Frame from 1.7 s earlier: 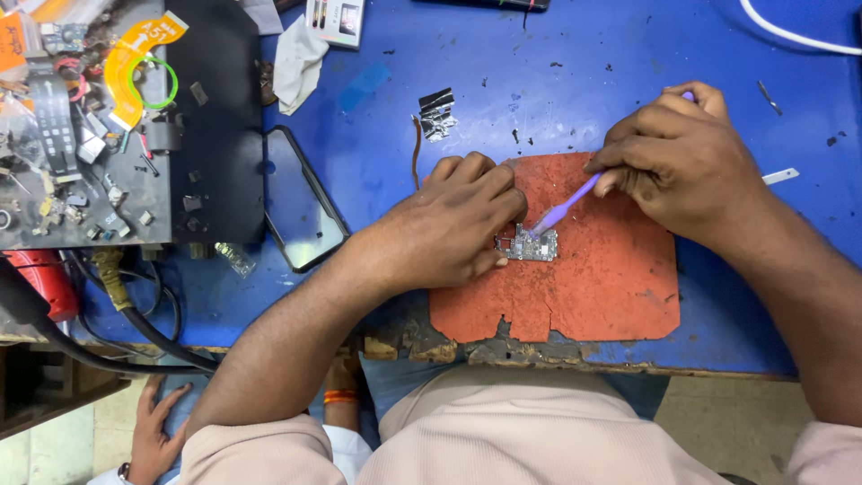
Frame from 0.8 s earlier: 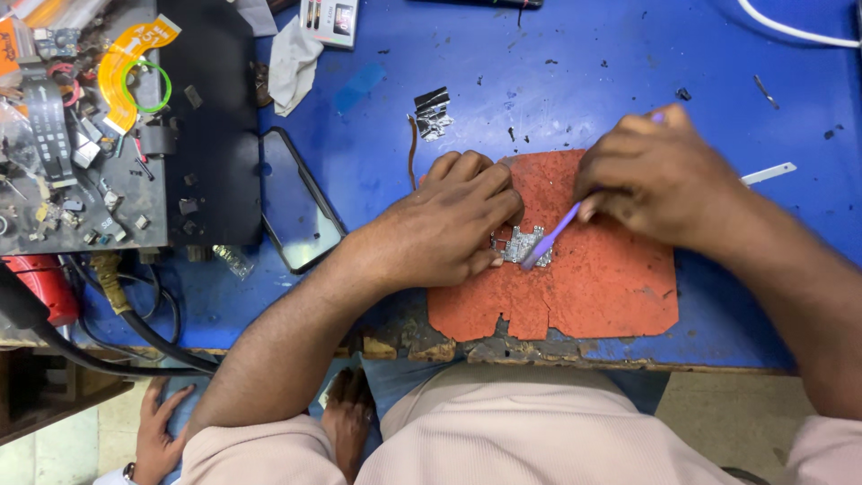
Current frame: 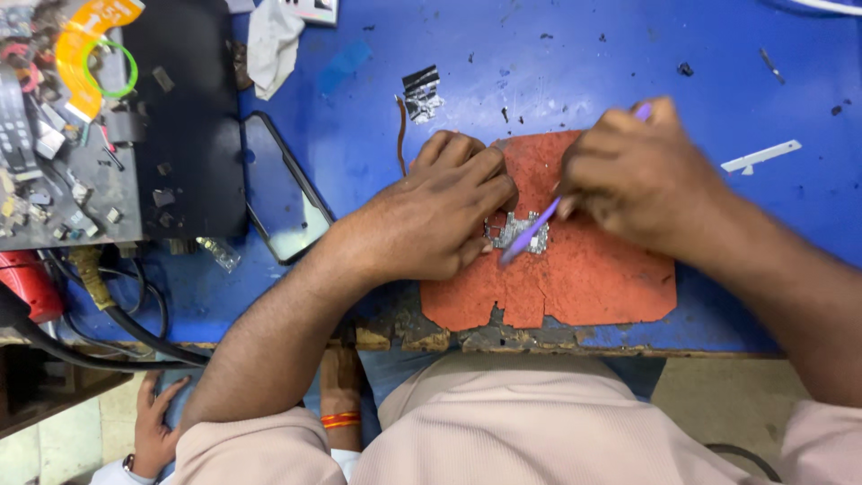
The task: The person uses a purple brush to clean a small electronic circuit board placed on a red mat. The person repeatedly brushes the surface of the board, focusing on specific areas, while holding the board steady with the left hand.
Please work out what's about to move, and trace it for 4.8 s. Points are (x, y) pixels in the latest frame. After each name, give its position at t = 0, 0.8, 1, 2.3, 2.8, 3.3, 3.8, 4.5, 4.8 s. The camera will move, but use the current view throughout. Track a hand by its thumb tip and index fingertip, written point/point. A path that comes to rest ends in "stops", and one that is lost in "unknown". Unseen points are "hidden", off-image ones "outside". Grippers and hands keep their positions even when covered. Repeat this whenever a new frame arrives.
purple brush: (533, 229) (555, 198) (527, 229) (547, 198) (523, 226) (538, 207) (542, 205) (525, 220) (524, 226)
right hand: (574, 202)/(583, 194) (581, 174)/(595, 163) (560, 207)/(571, 195) (565, 181)/(578, 166) (560, 204)/(568, 192) (570, 182)/(576, 173) (569, 181)/(575, 169) (565, 197)/(565, 198) (563, 204)/(558, 194)

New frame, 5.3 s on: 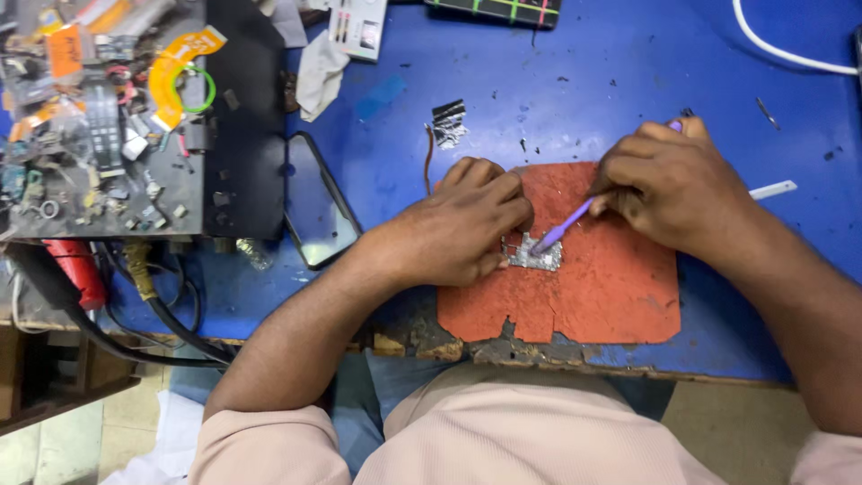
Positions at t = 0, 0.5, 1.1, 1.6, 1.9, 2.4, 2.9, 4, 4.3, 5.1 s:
purple brush: (566, 225) (548, 245) (543, 247) (571, 220) (570, 222) (548, 249) (537, 250) (556, 234) (556, 234) (539, 257)
right hand: (589, 205)/(601, 194) (583, 227)/(588, 219) (579, 227)/(584, 218) (604, 195)/(608, 187) (602, 197)/(606, 191) (597, 225)/(590, 223) (588, 222)/(582, 225) (592, 214)/(588, 212) (587, 213)/(587, 213) (590, 230)/(582, 230)

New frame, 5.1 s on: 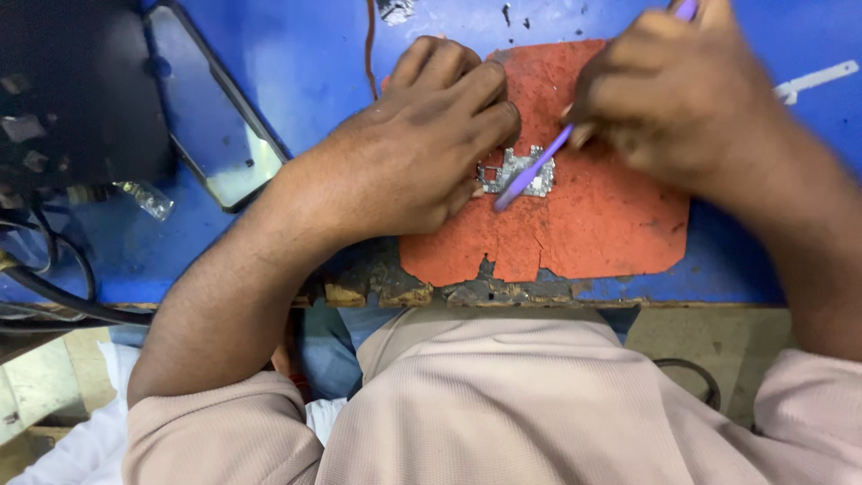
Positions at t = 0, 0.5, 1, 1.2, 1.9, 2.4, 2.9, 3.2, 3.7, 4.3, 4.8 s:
purple brush: (536, 166) (567, 132) (574, 142) (545, 181) (544, 158) (529, 159) (556, 126) (554, 128) (538, 154) (534, 159) (523, 172)
right hand: (607, 124)/(597, 125) (626, 88)/(622, 86) (628, 111)/(623, 97) (605, 136)/(598, 136) (610, 107)/(604, 112) (606, 116)/(600, 124) (611, 91)/(600, 92) (599, 95)/(600, 94) (607, 101)/(589, 105) (604, 111)/(595, 118) (606, 110)/(590, 124)

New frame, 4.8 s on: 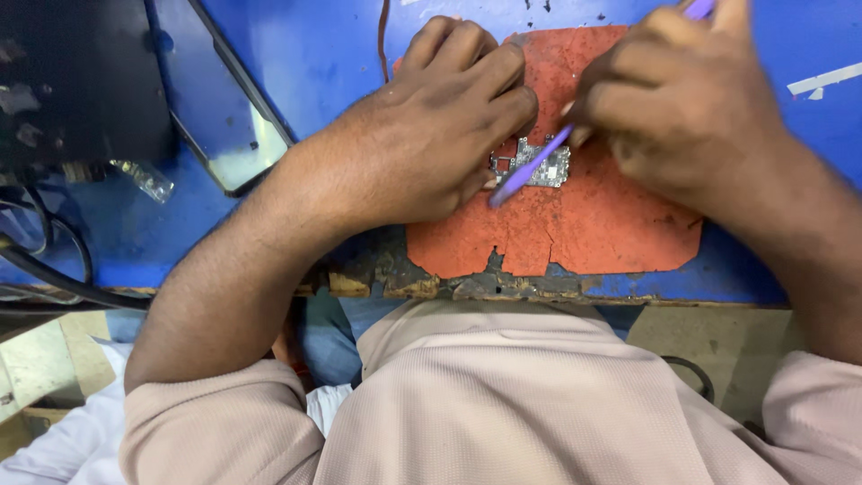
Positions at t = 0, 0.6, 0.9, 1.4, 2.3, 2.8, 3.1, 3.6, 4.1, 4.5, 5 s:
purple brush: (535, 164) (530, 171) (543, 148) (573, 121) (562, 143) (551, 145) (562, 139) (586, 130) (565, 150) (556, 153) (562, 133)
right hand: (624, 102)/(607, 116) (626, 107)/(610, 118) (620, 105)/(603, 106) (638, 98)/(617, 102) (634, 91)/(616, 98) (619, 93)/(604, 104) (633, 95)/(616, 99) (645, 86)/(643, 90) (642, 97)/(624, 111) (631, 105)/(621, 116) (634, 86)/(615, 94)

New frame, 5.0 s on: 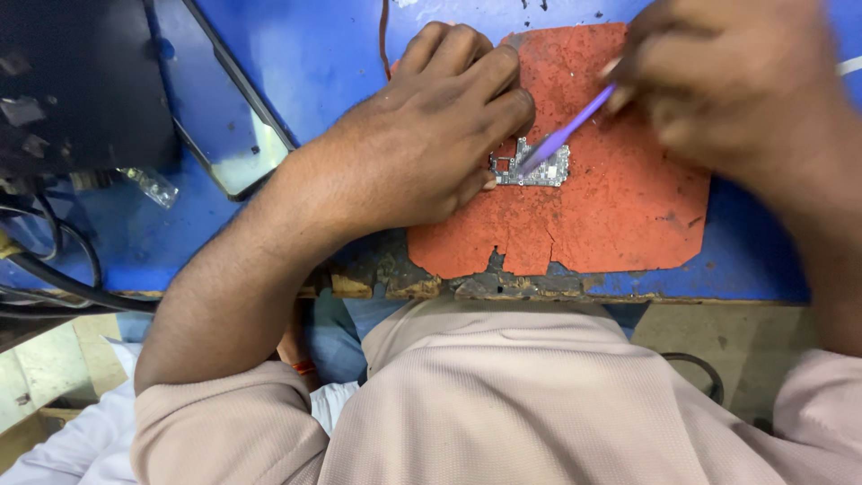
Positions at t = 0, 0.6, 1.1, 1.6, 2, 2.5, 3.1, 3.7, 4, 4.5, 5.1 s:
purple brush: (567, 131) (571, 117) (559, 151) (619, 107) (581, 127) (556, 148) (537, 153) (555, 151) (566, 160) (555, 167) (542, 170)
left hand: (474, 167)/(506, 126) (476, 168)/(508, 130) (478, 166)/(511, 127) (473, 169)/(514, 132) (484, 185)/(512, 125) (484, 185)/(510, 130) (485, 179)/(505, 130) (480, 167)/(509, 125) (483, 167)/(506, 125) (454, 174)/(508, 131) (459, 173)/(512, 130)
right hand: (640, 83)/(620, 91) (656, 77)/(624, 78) (649, 108)/(634, 115) (660, 66)/(660, 65) (643, 104)/(637, 85) (638, 152)/(617, 133) (621, 163)/(599, 141) (620, 149)/(619, 135) (630, 156)/(608, 138) (648, 174)/(614, 154) (631, 174)/(603, 158)

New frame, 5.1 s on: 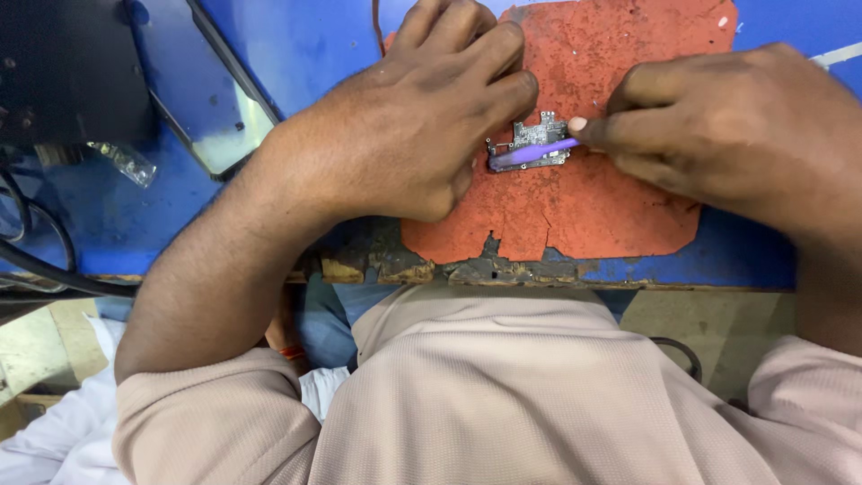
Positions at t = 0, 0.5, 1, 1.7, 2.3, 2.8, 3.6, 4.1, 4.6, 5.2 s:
purple brush: (540, 151) (593, 142) (536, 156) (540, 132) (563, 123) (535, 135) (559, 132) (567, 132) (548, 138) (546, 148)
left hand: (457, 152)/(514, 106) (489, 126)/(512, 101) (476, 130)/(510, 99) (470, 124)/(502, 100) (490, 123)/(509, 108) (479, 127)/(511, 106) (489, 129)/(514, 108) (490, 126)/(516, 108) (482, 131)/(514, 113) (489, 127)/(517, 115)
right hand: (630, 154)/(603, 138) (642, 138)/(621, 120) (629, 159)/(597, 140) (616, 137)/(605, 110) (632, 124)/(618, 98) (612, 141)/(610, 121) (622, 141)/(617, 121) (624, 139)/(617, 113) (621, 153)/(611, 133) (612, 160)/(611, 143)

